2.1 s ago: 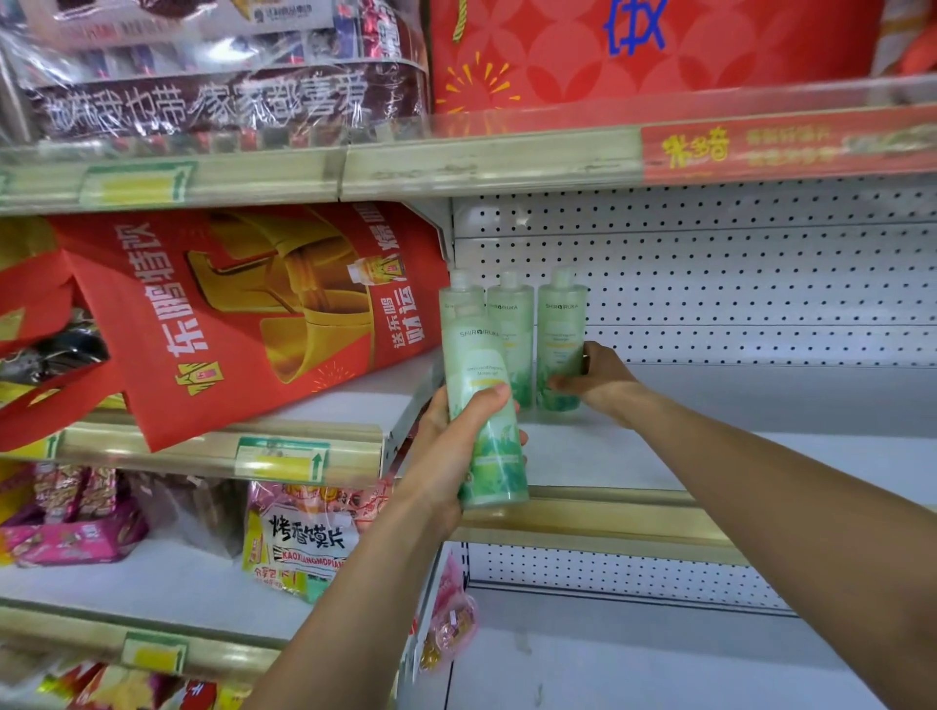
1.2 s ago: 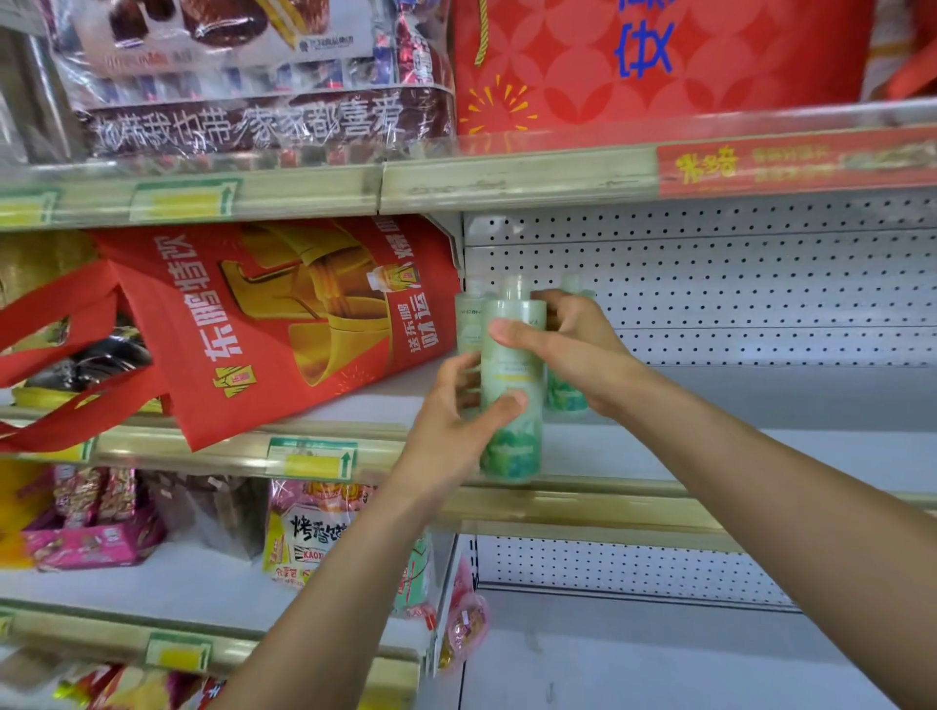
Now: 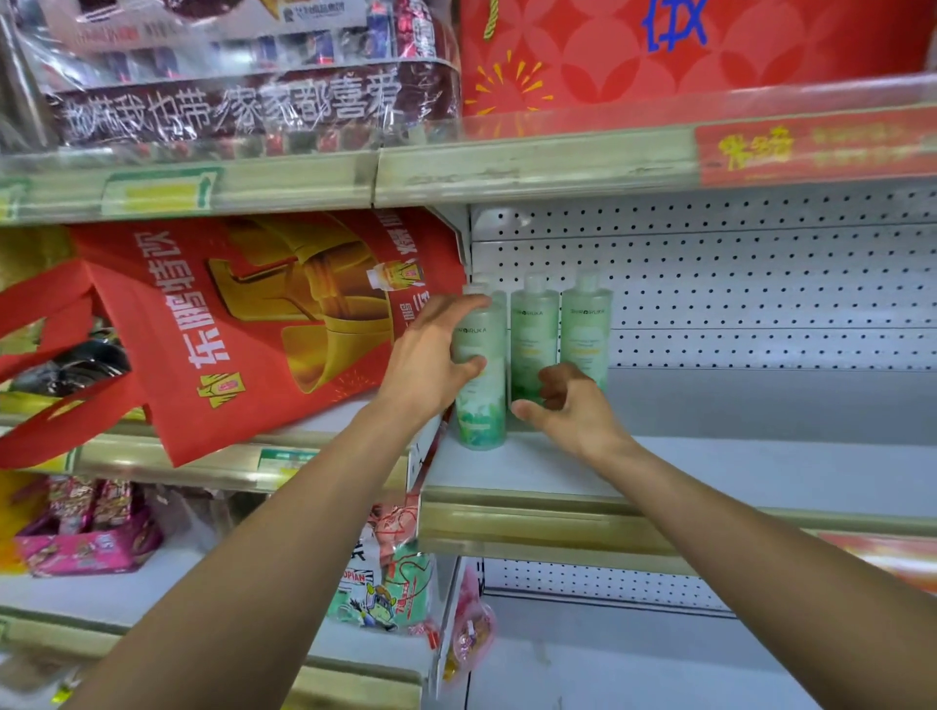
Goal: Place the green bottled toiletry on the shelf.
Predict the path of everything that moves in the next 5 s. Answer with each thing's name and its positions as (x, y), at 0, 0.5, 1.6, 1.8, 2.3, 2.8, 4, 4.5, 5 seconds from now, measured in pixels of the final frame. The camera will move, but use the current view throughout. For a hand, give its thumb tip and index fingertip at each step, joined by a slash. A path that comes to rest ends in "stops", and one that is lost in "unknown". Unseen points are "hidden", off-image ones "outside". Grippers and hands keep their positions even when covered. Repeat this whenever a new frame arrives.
green toiletry bottle: hidden hidden outside outside outside outside (467, 537) (527, 383) (535, 372)
green toiletry bottle: hidden hidden outside outside outside outside outside (411, 535) (433, 519)
left hand: (483, 361)/(489, 296) (479, 357)/(484, 304) outside outside outside outside (392, 654)/(397, 617) (452, 500)/(448, 477) (467, 489)/(461, 466)
right hand: (513, 402)/(539, 377) (582, 385)/(616, 349) outside outside outside outside (466, 438)/(529, 435) (494, 338)/(544, 324) (508, 418)/(549, 389)

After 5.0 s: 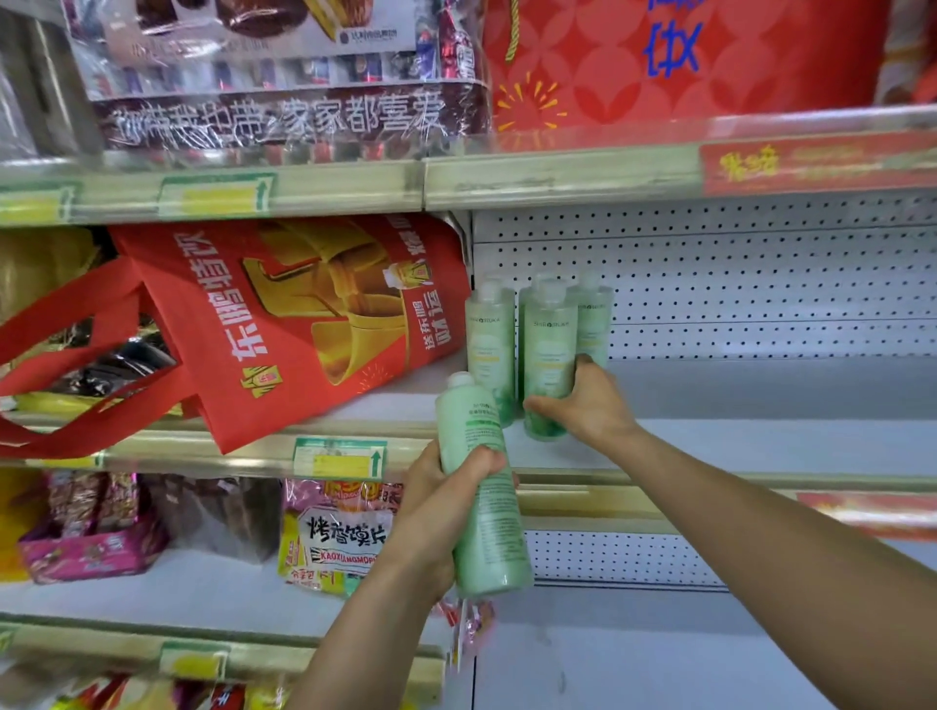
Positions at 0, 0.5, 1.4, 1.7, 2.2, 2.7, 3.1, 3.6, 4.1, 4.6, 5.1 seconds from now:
green toiletry bottle: (482, 486) (476, 486) (607, 353) (602, 362) (593, 363) (589, 357) (588, 354) (602, 344) stops
left hand: (501, 464)/(492, 445) (501, 464)/(489, 444) (554, 411)/(514, 361) (537, 348)/(498, 285) (514, 348)/(499, 287) (510, 351)/(498, 289) (514, 358)/(496, 286) (494, 470)/(464, 396) outside outside outside
right hand: (524, 404)/(558, 378) (521, 398)/(555, 377) (612, 312)/(622, 290) (602, 341)/(600, 311) (586, 408)/(618, 377) (591, 395)/(608, 370) (593, 397)/(609, 373) (582, 471)/(591, 416) outside outside outside

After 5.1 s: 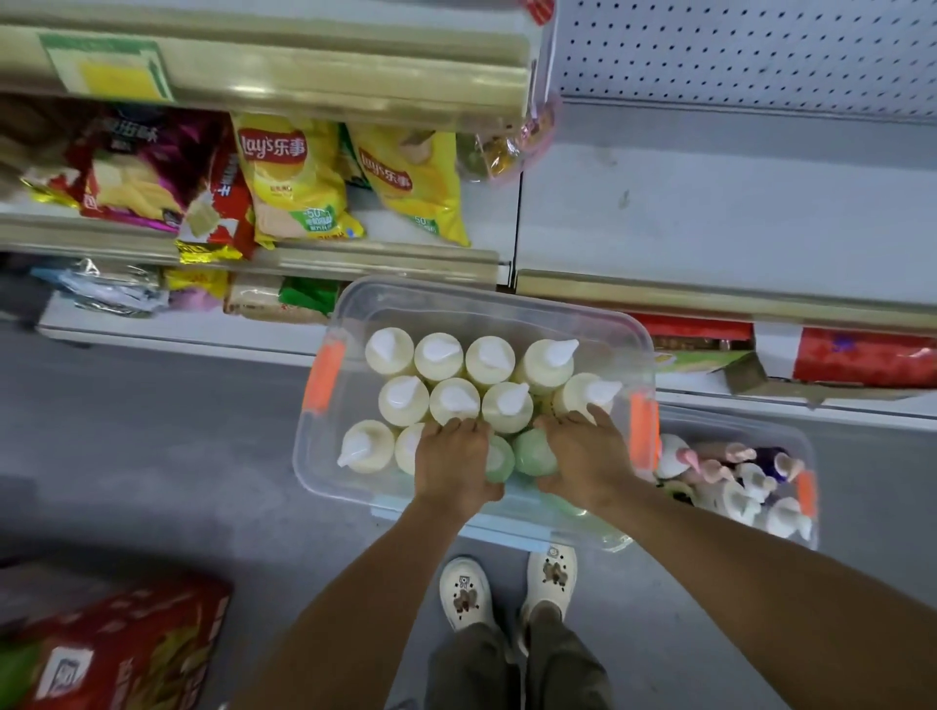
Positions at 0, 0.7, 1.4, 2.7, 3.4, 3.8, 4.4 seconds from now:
green toiletry bottle: (536, 452) (634, 399) hidden hidden hidden hidden hidden
green toiletry bottle: (495, 460) (448, 436) hidden hidden hidden hidden hidden
left hand: (503, 481)/(486, 431) (475, 301)/(443, 260) unknown
right hand: (536, 472)/(538, 413) (663, 320)/(671, 280) unknown

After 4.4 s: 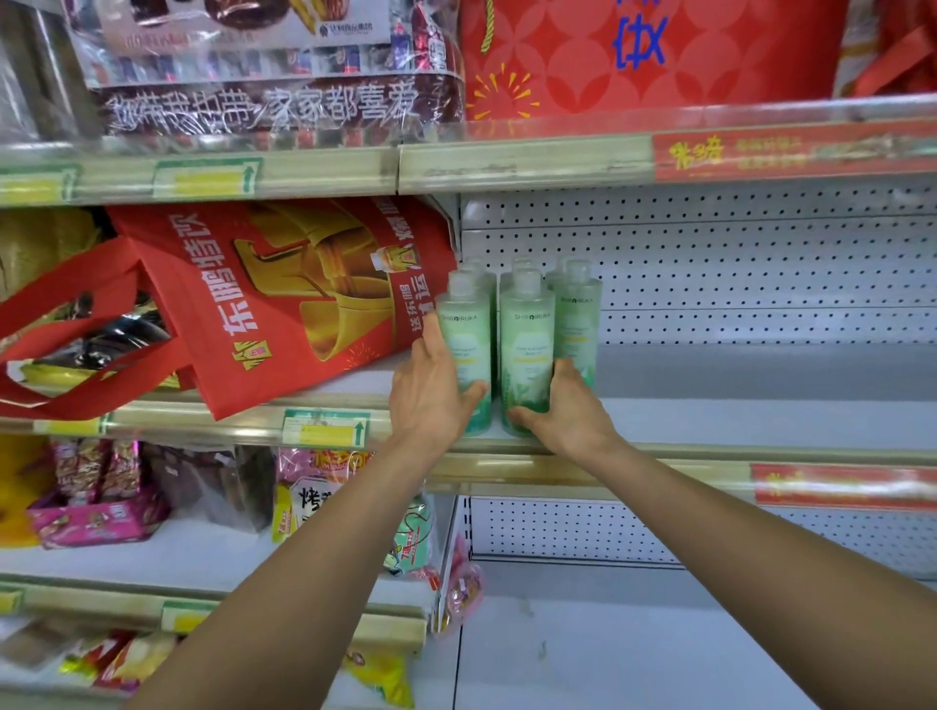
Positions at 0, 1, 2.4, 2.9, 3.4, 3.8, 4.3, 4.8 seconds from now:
green toiletry bottle: outside outside outside outside (627, 424) (598, 354) (592, 348) (587, 345)
green toiletry bottle: outside outside outside outside (511, 561) (536, 462) (531, 464) (527, 467)
left hand: (484, 380)/(425, 306) outside outside outside/(343, 705) (514, 433)/(501, 439) (531, 358)/(510, 363) (537, 371)/(516, 371) (533, 373)/(511, 374)
right hand: (508, 412)/(546, 375) outside outside outside/(524, 697) (621, 347)/(636, 311) (585, 313)/(589, 289) (567, 394)/(593, 368) (563, 390)/(590, 365)

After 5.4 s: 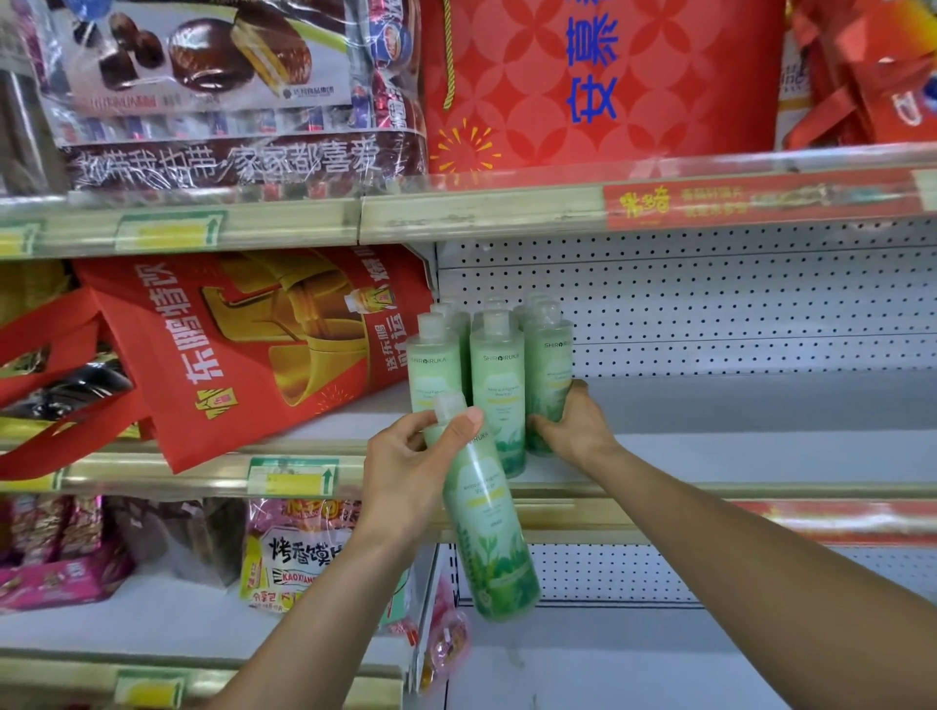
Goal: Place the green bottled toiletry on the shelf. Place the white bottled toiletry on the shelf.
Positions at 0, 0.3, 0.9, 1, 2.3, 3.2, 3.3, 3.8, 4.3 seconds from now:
green toiletry bottle: (548, 378) (551, 373) (581, 362) (581, 362) hidden hidden hidden hidden hidden
green toiletry bottle: (485, 509) (488, 504) (516, 448) (540, 414) (557, 387) stops
left hand: (481, 415)/(467, 413) (488, 410)/(465, 405) (525, 362)/(497, 353) (499, 339)/(460, 322) (428, 517)/(395, 451) outside outside outside outside
right hand: (532, 416)/(558, 391) (531, 414)/(558, 391) (503, 486)/(513, 431) (523, 455)/(539, 404) (546, 502)/(558, 442) outside outside outside outside

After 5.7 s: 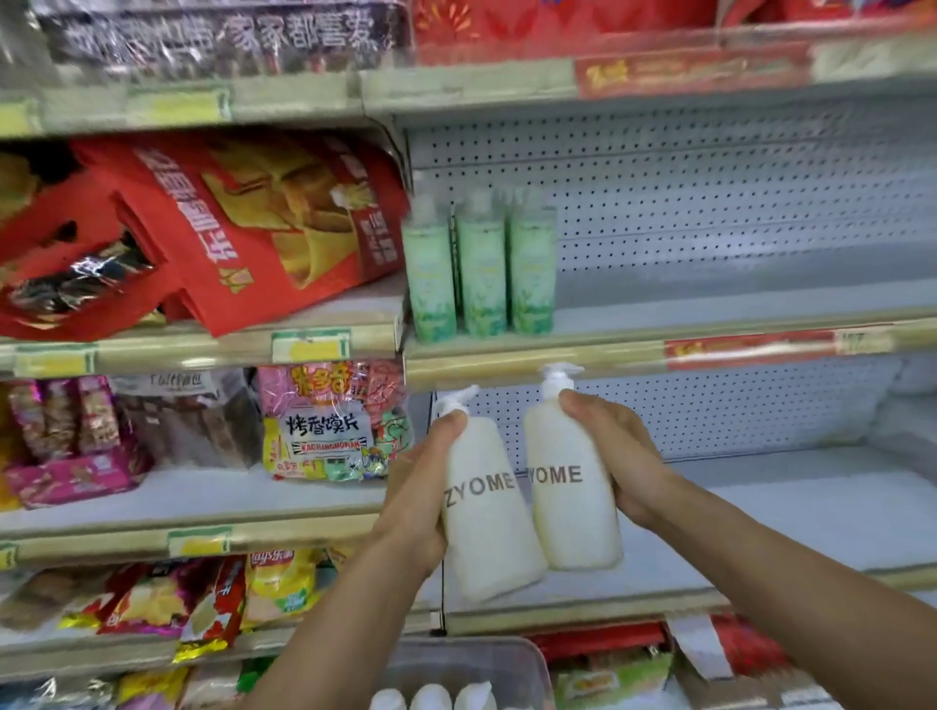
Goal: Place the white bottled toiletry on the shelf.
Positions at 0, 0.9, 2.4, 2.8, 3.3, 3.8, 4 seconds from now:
white ZYOME pump bottle: (571, 476) (608, 259) (615, 224) (615, 224) (585, 231) (577, 243) (579, 243)
white ZYOME pump bottle: (485, 501) (548, 344) (569, 334) (624, 310) (647, 255) (628, 250) (619, 247)
left hand: (471, 424)/(480, 443) (523, 284)/(522, 307) (565, 270)/(536, 290) (624, 257)/(572, 252) (609, 266)/(586, 215) (566, 272)/(577, 216) (568, 267)/(580, 215)
right hand: (553, 398)/(549, 417) (595, 240)/(589, 225) (587, 243)/(590, 234) (608, 327)/(591, 296) (624, 265)/(650, 239) (606, 263)/(633, 246) (599, 262)/(624, 243)

